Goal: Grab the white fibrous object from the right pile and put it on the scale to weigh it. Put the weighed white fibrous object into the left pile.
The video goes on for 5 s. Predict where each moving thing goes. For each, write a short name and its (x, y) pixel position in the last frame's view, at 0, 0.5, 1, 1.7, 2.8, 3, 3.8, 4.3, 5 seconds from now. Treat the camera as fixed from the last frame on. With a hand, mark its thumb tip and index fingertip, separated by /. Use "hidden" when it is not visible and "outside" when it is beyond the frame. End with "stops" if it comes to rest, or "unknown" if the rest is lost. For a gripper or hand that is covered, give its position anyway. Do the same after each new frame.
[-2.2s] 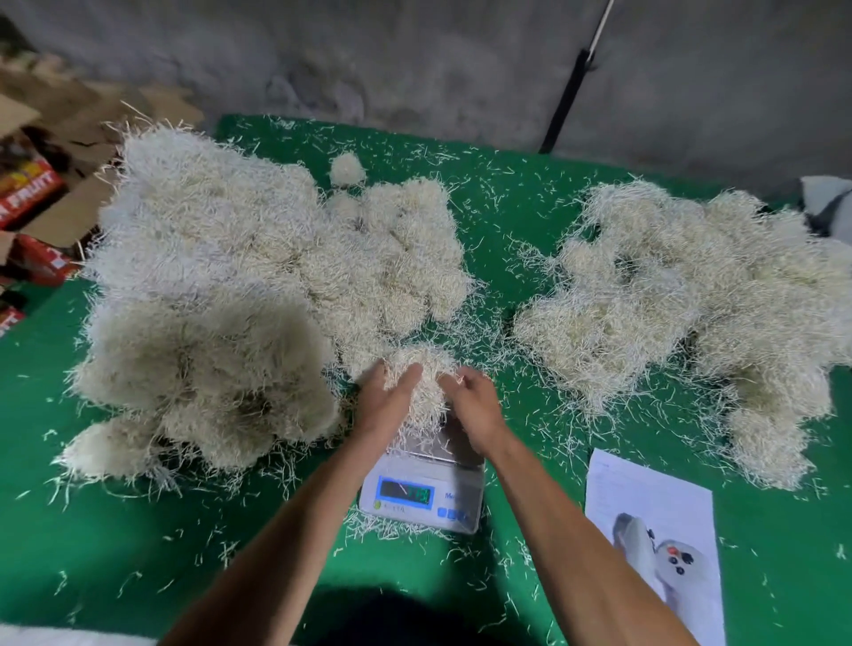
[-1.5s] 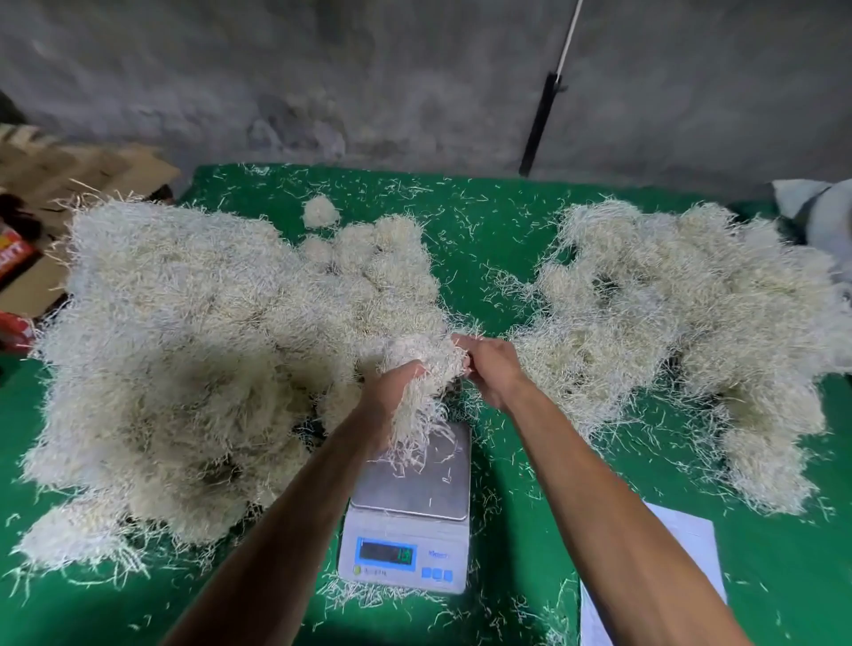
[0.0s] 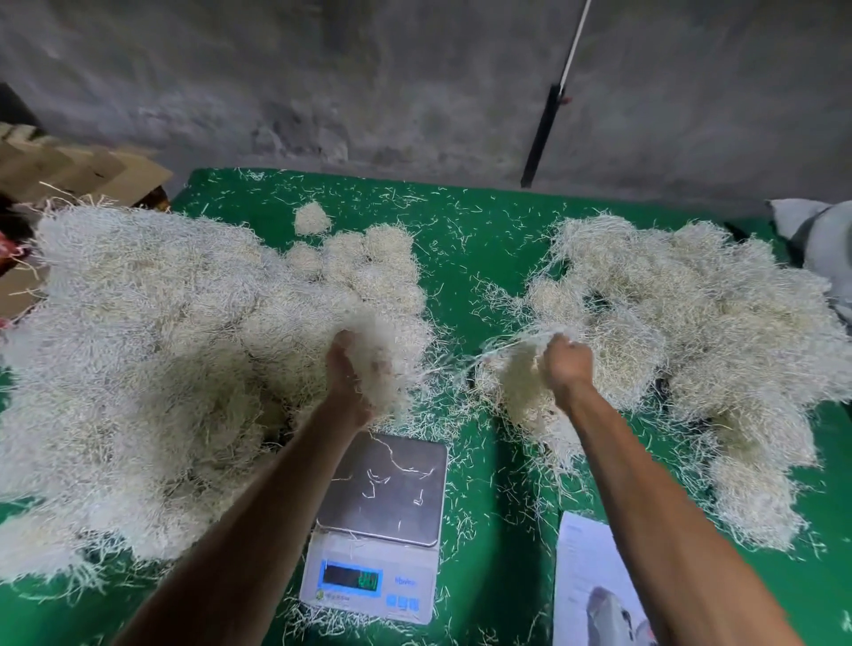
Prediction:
white fibrous bundle: (381, 366) (371, 405) (402, 431) (373, 475) (373, 475) (373, 475) (351, 390) (344, 357) (314, 241)
left hand: (353, 338)/(372, 349) (354, 370)/(364, 379) (367, 450)/(357, 408) (274, 576)/(292, 556) (284, 607)/(295, 569) (262, 511)/(276, 532) (339, 410)/(354, 402) (344, 379)/(329, 347) (298, 346)/(343, 362)
right hand: (557, 340)/(546, 361) (546, 366)/(562, 355) (417, 419)/(450, 397) (459, 609)/(486, 568) (452, 613)/(483, 575) (456, 521)/(462, 517) (310, 380)/(336, 355) (304, 352)/(293, 333) (292, 179)/(311, 192)

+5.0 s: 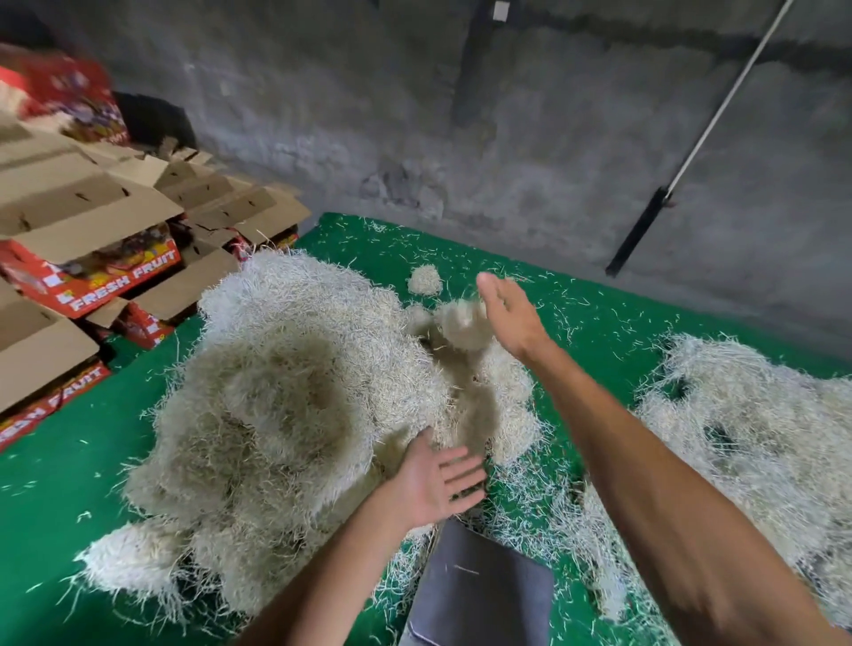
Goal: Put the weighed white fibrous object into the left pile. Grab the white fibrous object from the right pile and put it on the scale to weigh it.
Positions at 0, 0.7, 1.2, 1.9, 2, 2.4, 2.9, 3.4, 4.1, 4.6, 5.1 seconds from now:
white fibrous bundle: hidden (622, 535) (651, 486) (723, 411) (732, 404) (704, 420) (642, 371) (594, 355) (622, 371) (525, 388) (533, 480)
left hand: (435, 428)/(473, 455) (590, 496)/(567, 480) (651, 452)/(637, 472) (787, 395)/(771, 381) (799, 381)/(767, 380) (711, 439)/(699, 406) (644, 341)/(614, 352) (621, 330)/(572, 340) (668, 339)/(677, 360) (575, 362)/(519, 343) (573, 470)/(532, 443)
right hand: (480, 274)/(479, 281) (610, 558)/(617, 527) (659, 506)/(693, 475) (746, 446)/(746, 443) (766, 445)/(744, 444) (742, 435)/(759, 437) (760, 412)/(762, 438) (756, 461)/(750, 473) (620, 451)/(627, 402) (635, 465)/(648, 458) (569, 468)/(593, 467)

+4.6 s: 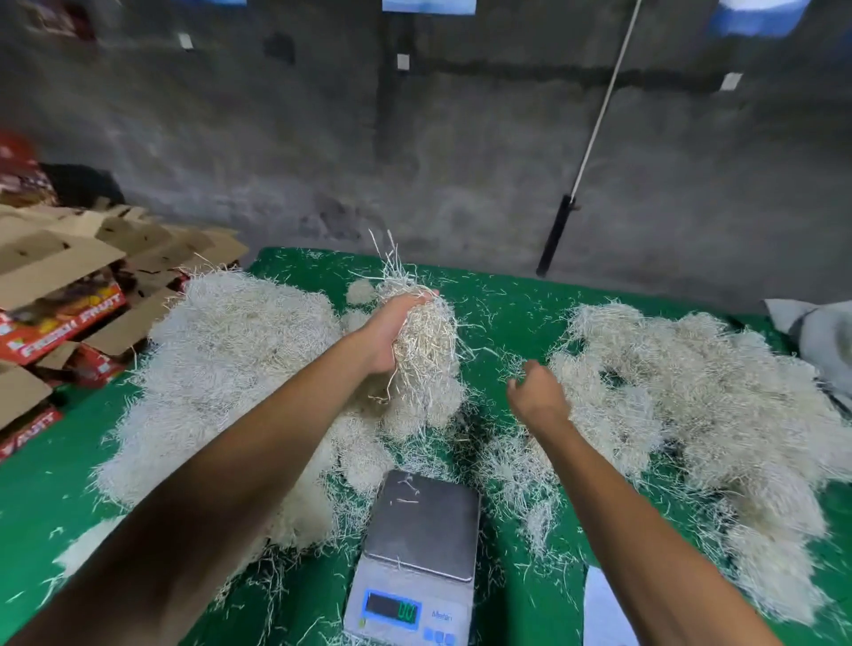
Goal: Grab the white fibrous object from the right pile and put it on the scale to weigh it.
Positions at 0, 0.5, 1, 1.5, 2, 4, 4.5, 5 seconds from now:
white fibrous bundle: (425, 340) (440, 408) (421, 491) (418, 516) (418, 516) (391, 430) (441, 418) (428, 436)
left hand: (438, 301)/(412, 305) (446, 374)/(433, 376) (392, 498)/(388, 490) (333, 605)/(342, 566) (335, 611)/(341, 561) (398, 394)/(399, 405) (434, 399)/(447, 394) (387, 462)/(389, 461)
right hand: (513, 382)/(524, 378) (447, 376)/(480, 386) (430, 478)/(459, 456) (494, 634)/(500, 579) (484, 634)/(498, 585) (555, 384)/(574, 390) (478, 392)/(464, 400) (417, 444)/(462, 411)

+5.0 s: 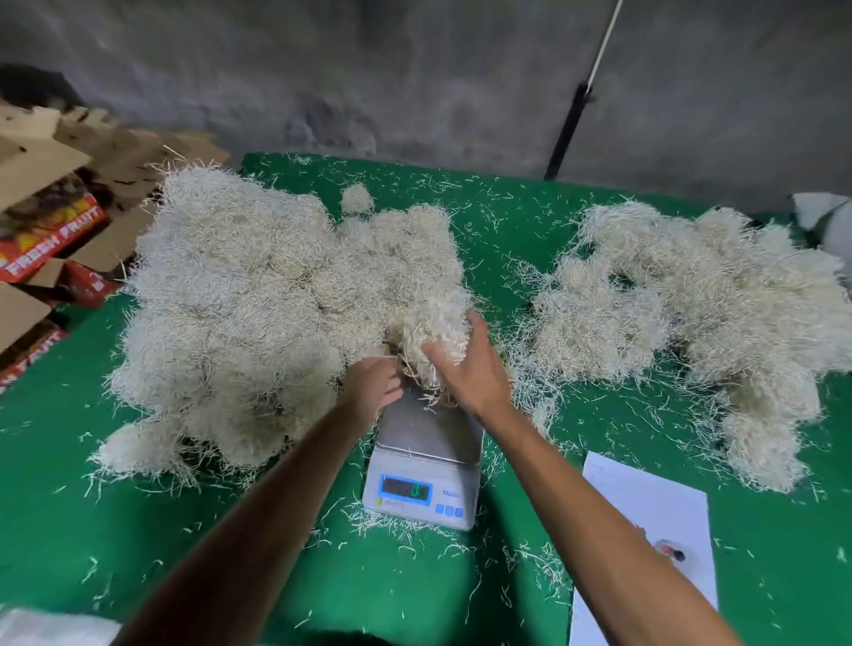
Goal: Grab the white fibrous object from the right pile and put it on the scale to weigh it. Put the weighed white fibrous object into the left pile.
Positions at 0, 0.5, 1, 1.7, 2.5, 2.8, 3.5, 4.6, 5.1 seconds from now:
white fibrous bundle: (434, 340) (415, 399) (415, 399) (415, 399) (448, 344) (460, 324) (447, 330) (441, 324) (395, 339)
left hand: (394, 364)/(395, 364) (347, 494)/(354, 470) (348, 512)/(355, 469) (359, 402)/(355, 402) (463, 326)/(436, 307) (462, 299)/(450, 294) (453, 308)/(454, 312) (435, 287)/(436, 302) (394, 296)/(402, 295)
right hand: (423, 344)/(469, 311) (502, 486)/(511, 474) (486, 518)/(509, 486) (486, 432)/(483, 429) (479, 313)/(473, 308) (502, 288)/(492, 288) (492, 275)/(489, 296) unknown

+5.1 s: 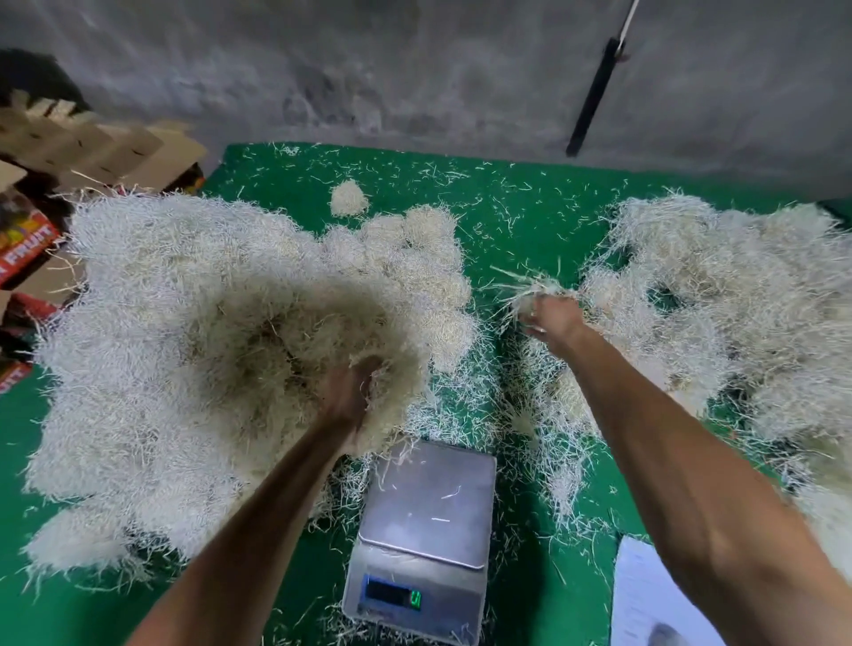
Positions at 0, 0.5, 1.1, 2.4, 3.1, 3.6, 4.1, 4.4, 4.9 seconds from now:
white fibrous bundle: (383, 397) (411, 419) (442, 469) (430, 491) (412, 478) (386, 400) (338, 412) (346, 395) (345, 359)
left hand: (378, 352)/(388, 352) (404, 391)/(393, 410) (389, 474)/(383, 465) (334, 604)/(336, 549) (388, 495)/(390, 460) (381, 439)/(395, 414) unknown
right hand: (534, 304)/(539, 306) (576, 361)/(591, 376) (459, 466)/(483, 431) (501, 624)/(522, 577) (401, 468)/(428, 442) (353, 398)/(346, 389) (319, 423)/(312, 370) (300, 391)/(299, 356) (293, 371)/(301, 345)

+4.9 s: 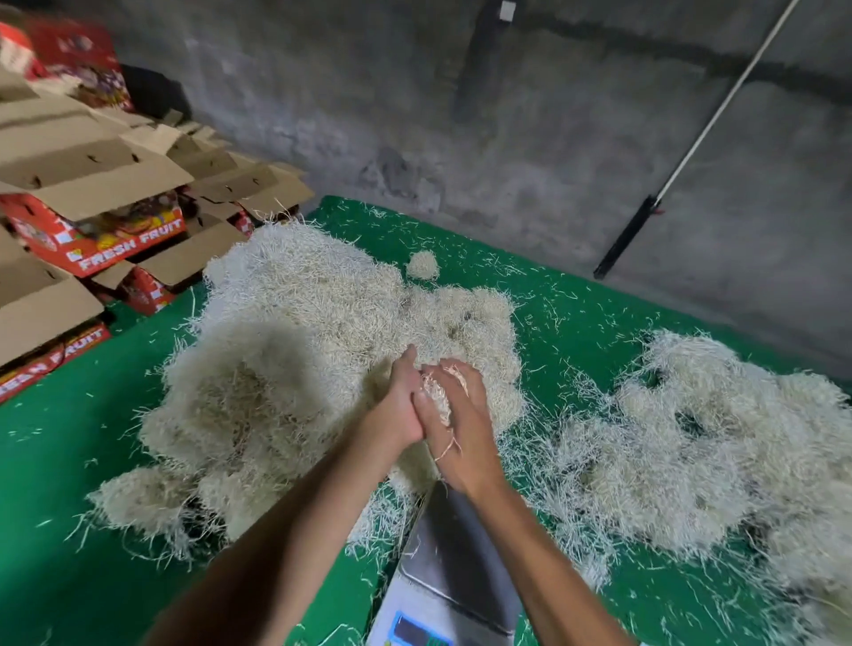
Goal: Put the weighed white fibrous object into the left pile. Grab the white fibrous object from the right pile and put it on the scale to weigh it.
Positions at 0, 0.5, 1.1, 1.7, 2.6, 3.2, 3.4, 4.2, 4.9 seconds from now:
white fibrous bundle: (437, 396) (451, 292) hidden hidden hidden hidden hidden hidden hidden
white fibrous bundle: hidden hidden (580, 460) (604, 442) (647, 424) (675, 413) (640, 411) (637, 351) (558, 369)
left hand: (427, 347)/(450, 386) (425, 345)/(445, 355) (520, 406)/(530, 417) (592, 426)/(586, 433) (672, 394)/(634, 380) (742, 393)/(711, 384) (691, 423)/(662, 372) (654, 319)/(610, 319) (576, 334)/(535, 334)
right hand: (427, 391)/(425, 373) (443, 278)/(466, 273) (552, 441)/(562, 436) (615, 442)/(620, 434) (663, 494)/(662, 487) (648, 452)/(662, 483) (685, 448)/(711, 475) (668, 476)/(696, 467) (694, 441)/(683, 436)

